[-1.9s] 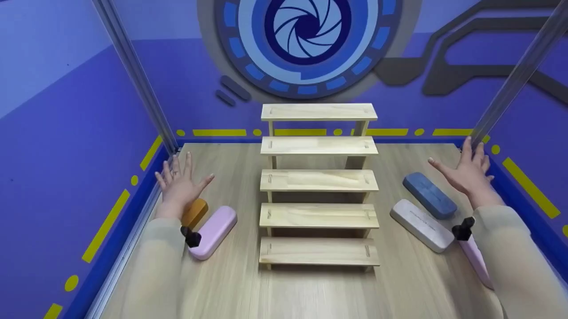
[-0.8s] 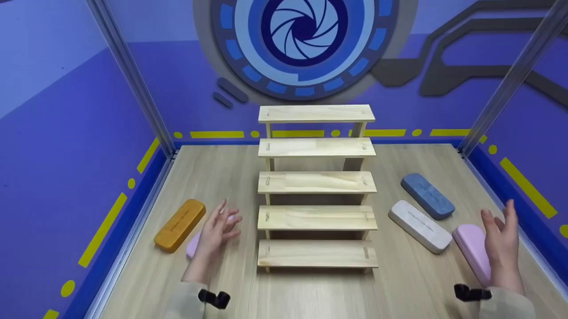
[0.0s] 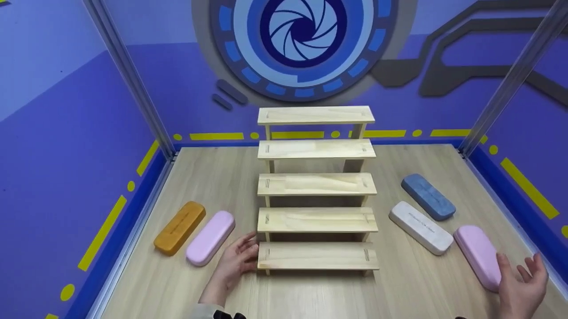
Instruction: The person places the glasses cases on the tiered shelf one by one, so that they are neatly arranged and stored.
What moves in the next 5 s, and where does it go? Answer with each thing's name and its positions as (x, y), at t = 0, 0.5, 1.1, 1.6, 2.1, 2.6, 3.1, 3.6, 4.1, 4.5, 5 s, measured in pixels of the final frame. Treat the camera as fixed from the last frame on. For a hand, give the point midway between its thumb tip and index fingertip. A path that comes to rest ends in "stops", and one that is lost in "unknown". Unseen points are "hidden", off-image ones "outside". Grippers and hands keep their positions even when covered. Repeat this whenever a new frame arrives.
pink glasses case: (480, 257) (484, 255) (484, 255) (489, 257) (488, 255) (492, 239) (490, 212) (483, 176) (462, 144) (431, 123) (390, 107)
left hand: (260, 241) (264, 250) stops
right hand: (522, 256) (497, 268) (496, 272) (505, 270) (507, 269) (510, 254) (508, 226) (504, 191) (484, 157) (454, 133) (413, 112)

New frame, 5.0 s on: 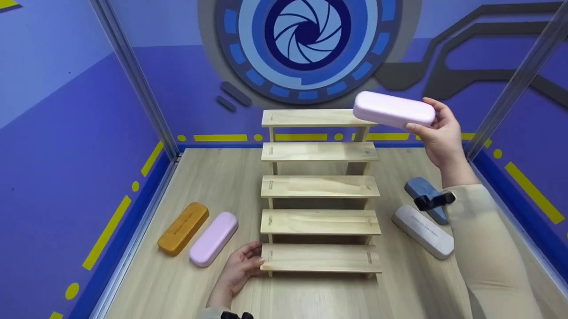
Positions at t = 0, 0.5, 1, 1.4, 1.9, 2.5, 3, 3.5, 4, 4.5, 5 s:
pink glasses case: (394, 111) (363, 104) (337, 108) (324, 110) stops
right hand: (417, 115) (384, 107) (358, 107) (345, 109) (346, 110) (344, 112) (346, 112) (355, 113) (366, 114) (379, 119) (394, 127)

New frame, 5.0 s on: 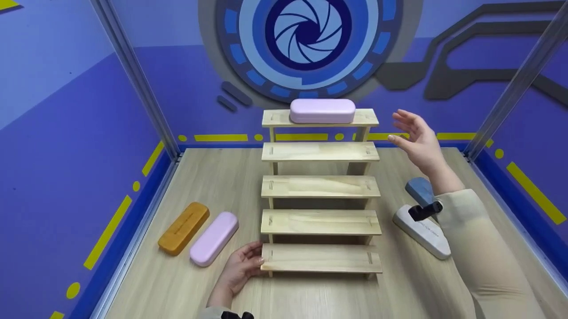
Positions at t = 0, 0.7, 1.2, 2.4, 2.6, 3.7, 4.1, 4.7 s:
white glasses case: (423, 233) (423, 233) (423, 233) (423, 233) (425, 233) (429, 228) (432, 226) (433, 225)
right hand: (395, 127) (421, 152) (439, 179) (451, 232) (447, 234) (444, 241) (448, 240) (452, 238)

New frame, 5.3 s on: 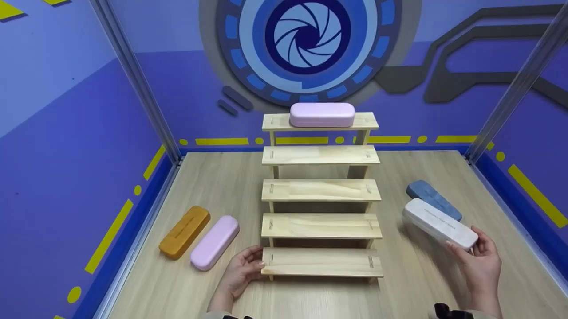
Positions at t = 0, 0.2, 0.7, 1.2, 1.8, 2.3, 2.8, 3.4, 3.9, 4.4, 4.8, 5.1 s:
white glasses case: (440, 224) (443, 220) (449, 209) (451, 194) (441, 172) (416, 155) (381, 146) (342, 143) (324, 145) stops
right hand: (462, 237) (465, 233) (471, 224) (475, 210) (466, 185) (441, 165) (405, 152) (366, 146) (346, 146) stops

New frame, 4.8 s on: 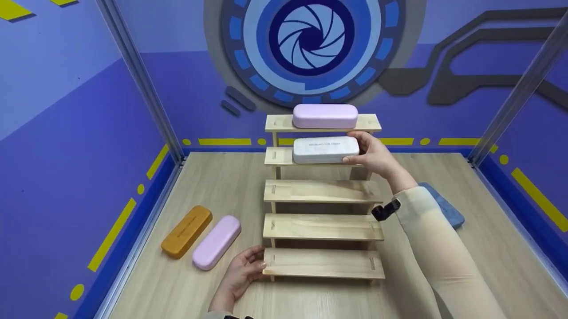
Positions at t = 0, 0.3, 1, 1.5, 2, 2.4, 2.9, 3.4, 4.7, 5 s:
right hand: (347, 151) (347, 151) (346, 153) (357, 154) (369, 157) (387, 160) (417, 166) (445, 178) (452, 210) (450, 215)

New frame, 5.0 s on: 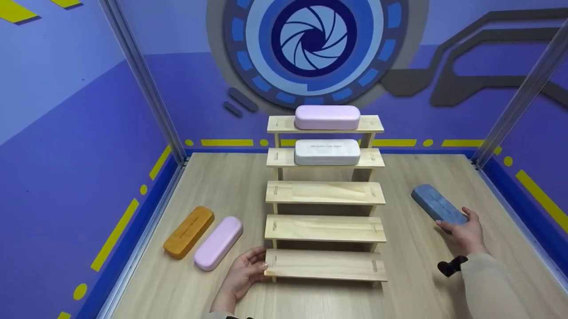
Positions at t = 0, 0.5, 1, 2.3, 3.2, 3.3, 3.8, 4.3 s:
blue glasses case: (439, 206) (438, 206) (441, 205) (453, 183) (459, 167) (458, 165) (445, 161) (431, 162)
right hand: (454, 217) (453, 219) (458, 214) (470, 193) (482, 179) (481, 178) (471, 176) (460, 176)

